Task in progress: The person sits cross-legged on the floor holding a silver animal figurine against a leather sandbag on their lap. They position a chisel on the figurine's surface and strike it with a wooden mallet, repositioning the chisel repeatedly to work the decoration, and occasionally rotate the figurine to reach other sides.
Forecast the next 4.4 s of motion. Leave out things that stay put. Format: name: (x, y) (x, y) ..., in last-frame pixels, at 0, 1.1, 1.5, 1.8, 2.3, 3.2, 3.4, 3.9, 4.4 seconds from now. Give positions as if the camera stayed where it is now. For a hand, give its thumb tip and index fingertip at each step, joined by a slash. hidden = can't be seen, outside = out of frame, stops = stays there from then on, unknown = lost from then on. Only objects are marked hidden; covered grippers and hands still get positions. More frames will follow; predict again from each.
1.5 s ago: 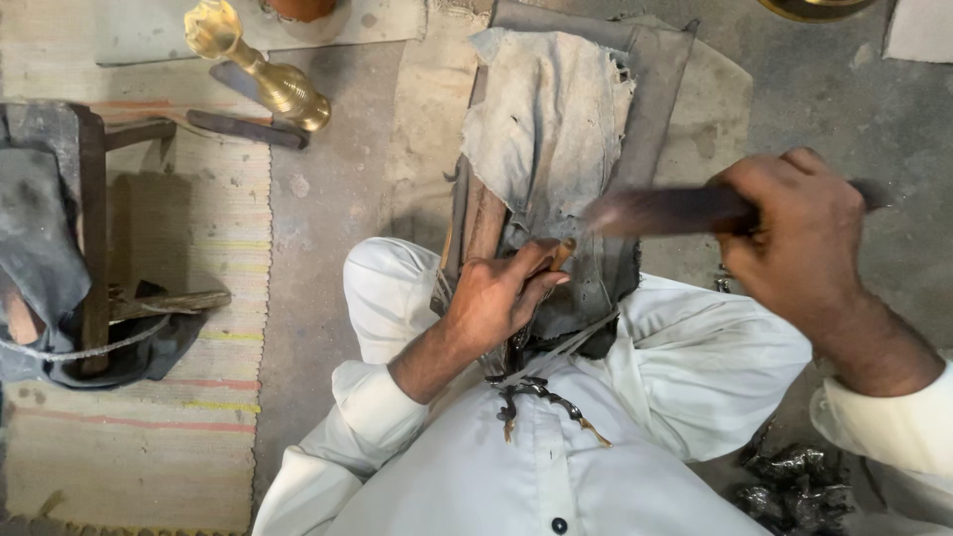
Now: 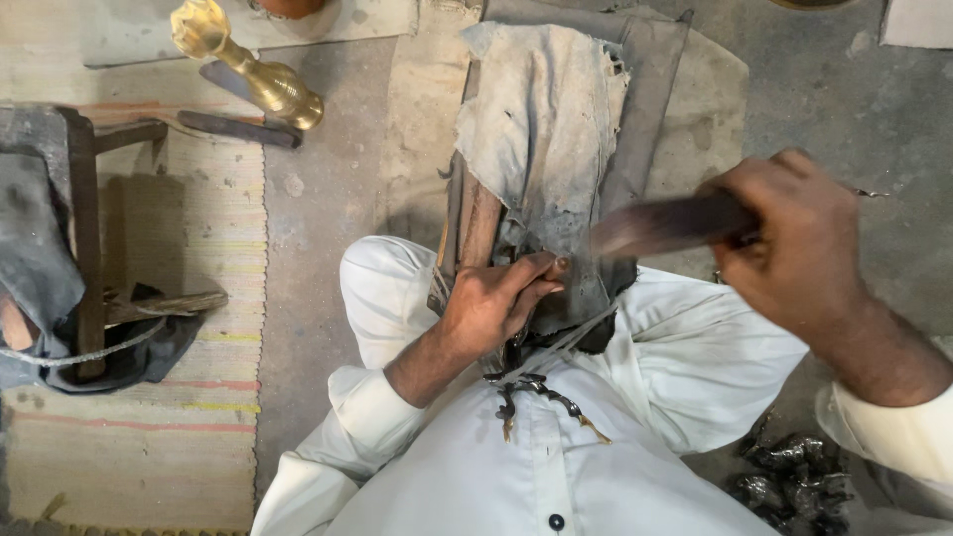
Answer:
dark wooden mallet: (722, 217) (739, 218) (750, 236) (748, 232) (729, 236) (729, 237) (729, 247) (723, 251) (750, 253)
small wooden-handled chisel: (552, 272) (539, 274) (537, 289) (538, 288) (546, 282) (541, 280) (544, 291) stops
left hand: (553, 288)/(548, 260) (540, 292)/(539, 265) (528, 295)/(543, 266) (530, 294)/(544, 268) (530, 293)/(544, 266) (539, 295)/(541, 271) (538, 305)/(545, 282) (526, 301)/(544, 283) (527, 302)/(546, 281)
right hand: (720, 223)/(708, 205) (719, 226)/(711, 198) (717, 235)/(711, 222) (712, 230)/(703, 220) (722, 240)/(710, 221) (716, 248)/(706, 222) (716, 259)/(702, 238) (713, 240)/(702, 223) (728, 255)/(716, 239)

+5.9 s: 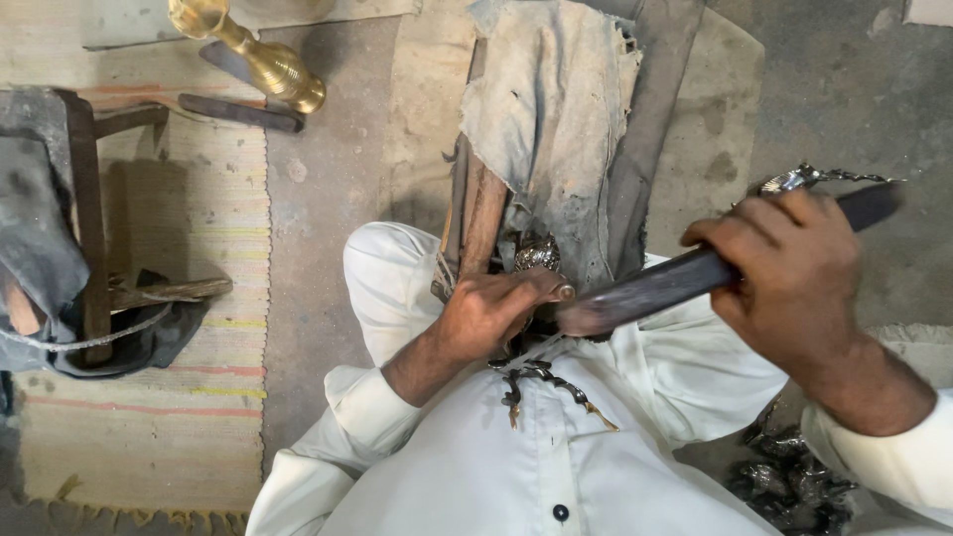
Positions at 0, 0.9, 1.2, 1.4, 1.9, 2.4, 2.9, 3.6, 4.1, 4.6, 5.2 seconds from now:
dark wooden mallet: (733, 259) (749, 246) (757, 244) (747, 259) (729, 244) (730, 245) (724, 238) (748, 222) (740, 230) (706, 225) (736, 229)
small wooden-handled chisel: (557, 293) (557, 284) (548, 281) (551, 281) (542, 278) (541, 289) (542, 286) (532, 273) (535, 285) (545, 280) (539, 276)
left hand: (529, 299)/(548, 278) (525, 301)/(552, 272) (526, 295)/(550, 267) (524, 293)/(545, 268) (533, 293)/(543, 263) (539, 300)/(543, 273) (536, 301)/(543, 268) (533, 285)/(525, 262) (542, 299)/(539, 275) (541, 301)/(542, 269) (540, 298)/(533, 274)
right hand: (711, 259)/(697, 236) (714, 234)/(719, 220) (746, 254)/(726, 234) (733, 241)/(725, 217) (716, 250)/(703, 227) (712, 243)/(695, 229) (722, 232)/(702, 214) (715, 225)/(702, 210) (705, 229)/(698, 217) (704, 225)/(692, 202) (713, 232)/(698, 217)

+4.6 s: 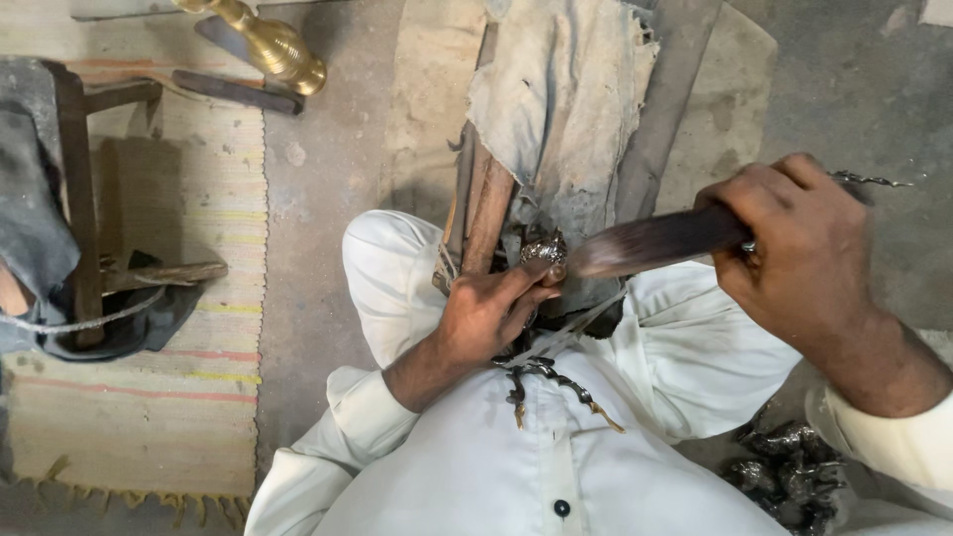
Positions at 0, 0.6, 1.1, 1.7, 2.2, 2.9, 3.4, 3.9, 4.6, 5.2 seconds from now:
dark wooden mallet: (715, 225) (745, 230) (692, 311) hidden hidden hidden hidden hidden hidden hidden
silver horned animal figurine: (535, 283) (535, 283) (535, 283) (533, 290) (538, 286) (553, 292) (567, 296) (563, 200) (553, 192) (553, 192)
small wooden-handled chisel: (548, 275) (542, 271) (437, 235) hidden hidden hidden hidden hidden hidden hidden
grey rope strap: (558, 333) (558, 333) (558, 333) (510, 343) (507, 332) (507, 325) (525, 370) (507, 331) (505, 277) (461, 255)
left hand: (543, 296)/(545, 264) (542, 293)/(537, 269) (437, 241)/(445, 222) (507, 191)/(502, 163) (494, 130)/(491, 119) (437, 252)/(468, 232) (520, 368)/(539, 352) (512, 316)/(523, 294) (480, 263)/(497, 229) (382, 177)/(379, 163)
right hand: (712, 225)/(702, 201) (720, 232)/(707, 217) (681, 321)/(708, 291) (560, 295)/(555, 241) (561, 293)/(552, 236) (590, 268)/(573, 233) (569, 285)/(593, 235) (591, 176)/(625, 143) (560, 286)/(575, 271) (580, 247)/(585, 231)

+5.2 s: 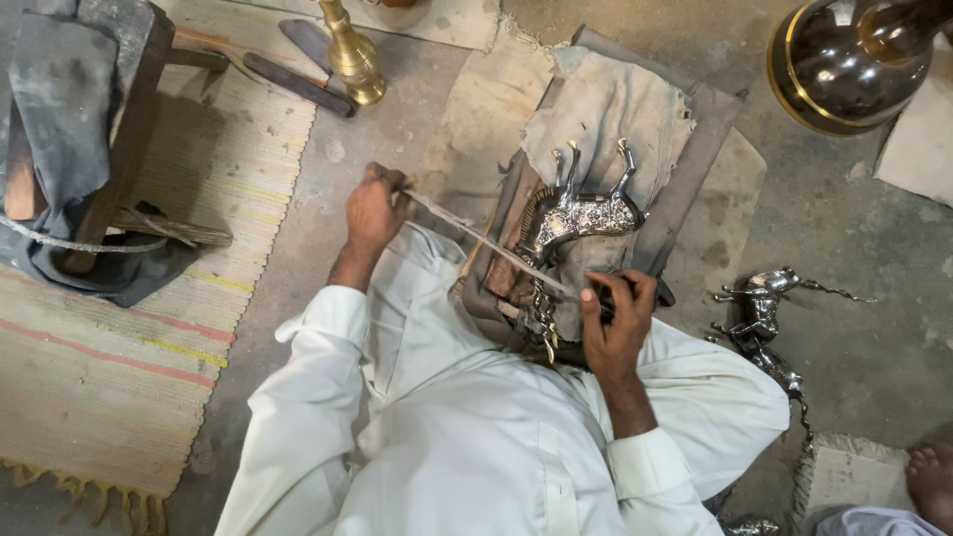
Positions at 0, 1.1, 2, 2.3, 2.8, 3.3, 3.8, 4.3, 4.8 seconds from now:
dark wooden mallet: hidden hidden hidden hidden hidden (713, 279) (789, 274) (738, 250) (744, 247)
small wooden-handled chisel: hidden hidden (466, 188) (483, 171) (533, 179) (551, 165) (587, 202) stops
grey rope strap: (499, 250) (525, 252) (532, 273) stops
left hand: (410, 190)/(410, 177) (513, 191)/(529, 201) (474, 194)/(484, 178) (487, 182)/(488, 163) (536, 194)/(543, 175) (558, 189)/(564, 156) (577, 212)/(598, 185) (568, 212)/(599, 189) (574, 217)/(596, 191)
right hand: (586, 289)/(592, 276) (597, 293)/(597, 277) (604, 292)/(599, 280) (691, 259)/(697, 251) (628, 262)/(641, 246) (697, 273)/(688, 261) (751, 279)/(750, 271) (739, 278)/(745, 236) (746, 264)/(749, 224)

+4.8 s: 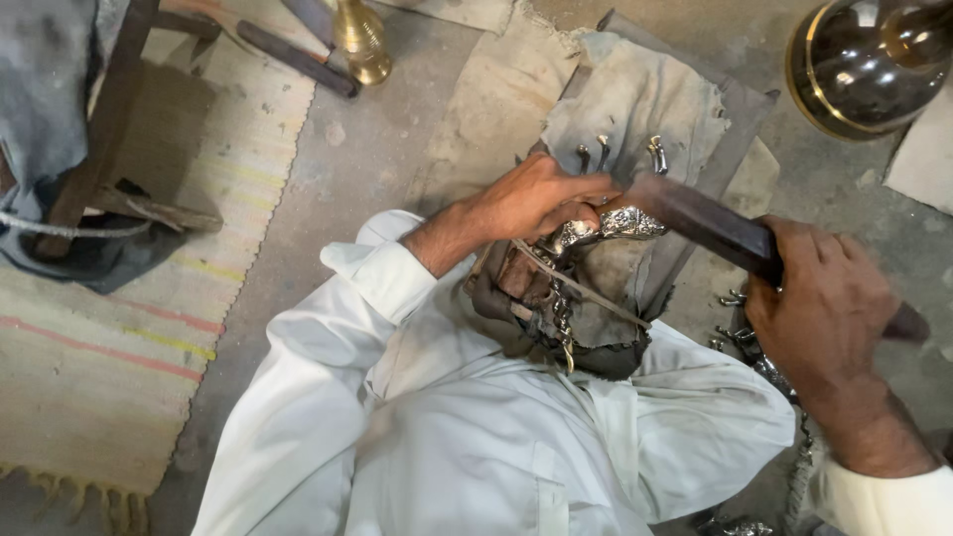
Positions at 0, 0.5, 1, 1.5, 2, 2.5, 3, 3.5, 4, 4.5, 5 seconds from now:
dark wooden mallet: (767, 255) (779, 243) (771, 265) (662, 314) (655, 316) (665, 207) (682, 266) (675, 282) stops
silver horned animal figurine: (609, 222) (609, 222) (609, 222) (609, 222) (609, 222) (599, 222) (595, 271) (591, 283) (586, 288) stops
small wooden-handled chisel: (608, 204) (614, 204) (609, 205) (617, 115) (660, 112) (652, 126) (644, 142) stops
frayed pale grey cloth: (634, 122) (634, 122) (634, 122) (634, 122) (634, 122) (635, 118) (636, 132) (628, 134) stops
left hand: (590, 216)/(616, 190) (579, 206)/(620, 194) (576, 200)/(614, 191) (615, 138)/(626, 58) (624, 125)/(663, 67) (592, 157)/(612, 148) (600, 195)/(620, 207) (562, 220)/(572, 224) (544, 239)/(554, 238) (554, 224)/(569, 218) (552, 230)/(562, 222)
right hand: (767, 272)/(775, 232) (769, 265)/(788, 231) (765, 288)/(776, 242) (629, 318)/(633, 307) (624, 314)/(629, 307) (616, 215)/(638, 198) (618, 285)/(647, 270) (617, 299)/(649, 285) (619, 306)/(653, 292) stops

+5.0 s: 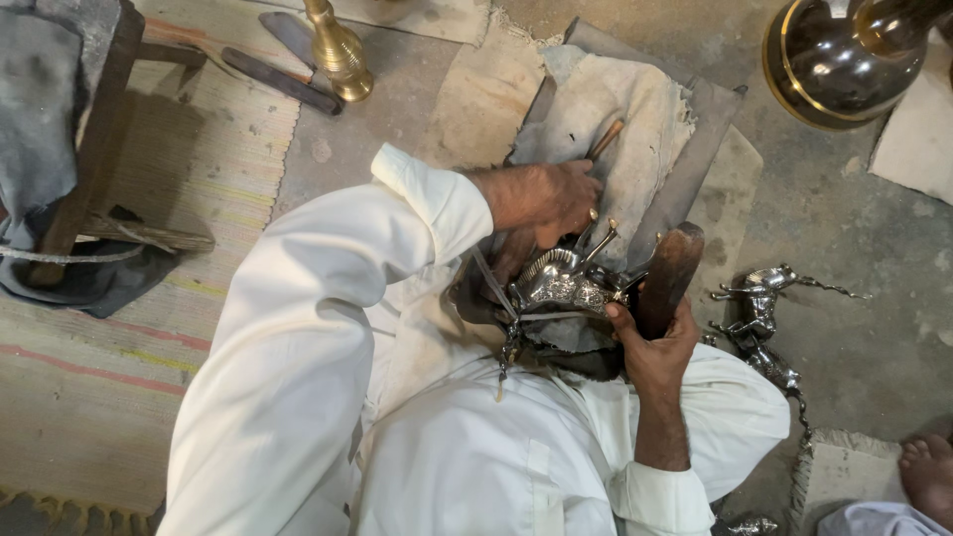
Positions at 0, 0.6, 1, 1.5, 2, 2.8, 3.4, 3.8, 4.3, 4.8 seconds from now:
dark wooden mallet: (667, 286) (666, 285) (668, 271) (650, 247) (684, 202) (670, 300) (690, 298) (747, 267) (762, 267) (803, 266)
silver horned animal figurine: (567, 289) (566, 288) (571, 282) (576, 263) (591, 224) (604, 223) stops
small wooden-handled chisel: hidden (589, 204) (601, 71) (506, 198) (515, 238) (509, 187) (591, 193) (601, 219) (604, 221) (608, 225)
left hand: (540, 235)/(550, 226) (568, 201)/(567, 197) (617, 95)/(633, 97) (522, 218)/(513, 202) (534, 243)/(522, 243) (522, 210)/(525, 186) (587, 231)/(586, 196) (582, 239)/(613, 208) (580, 238)/(609, 215) (586, 242)/(613, 219)
right hand: (609, 306)/(642, 292) (612, 304)/(642, 290) (613, 293)/(643, 276) (595, 287)/(632, 249) (615, 237)/(645, 199) (649, 297)/(644, 291) (667, 318)/(666, 290) (719, 290)/(751, 264) (781, 294)/(782, 263) (796, 298)/(804, 266)

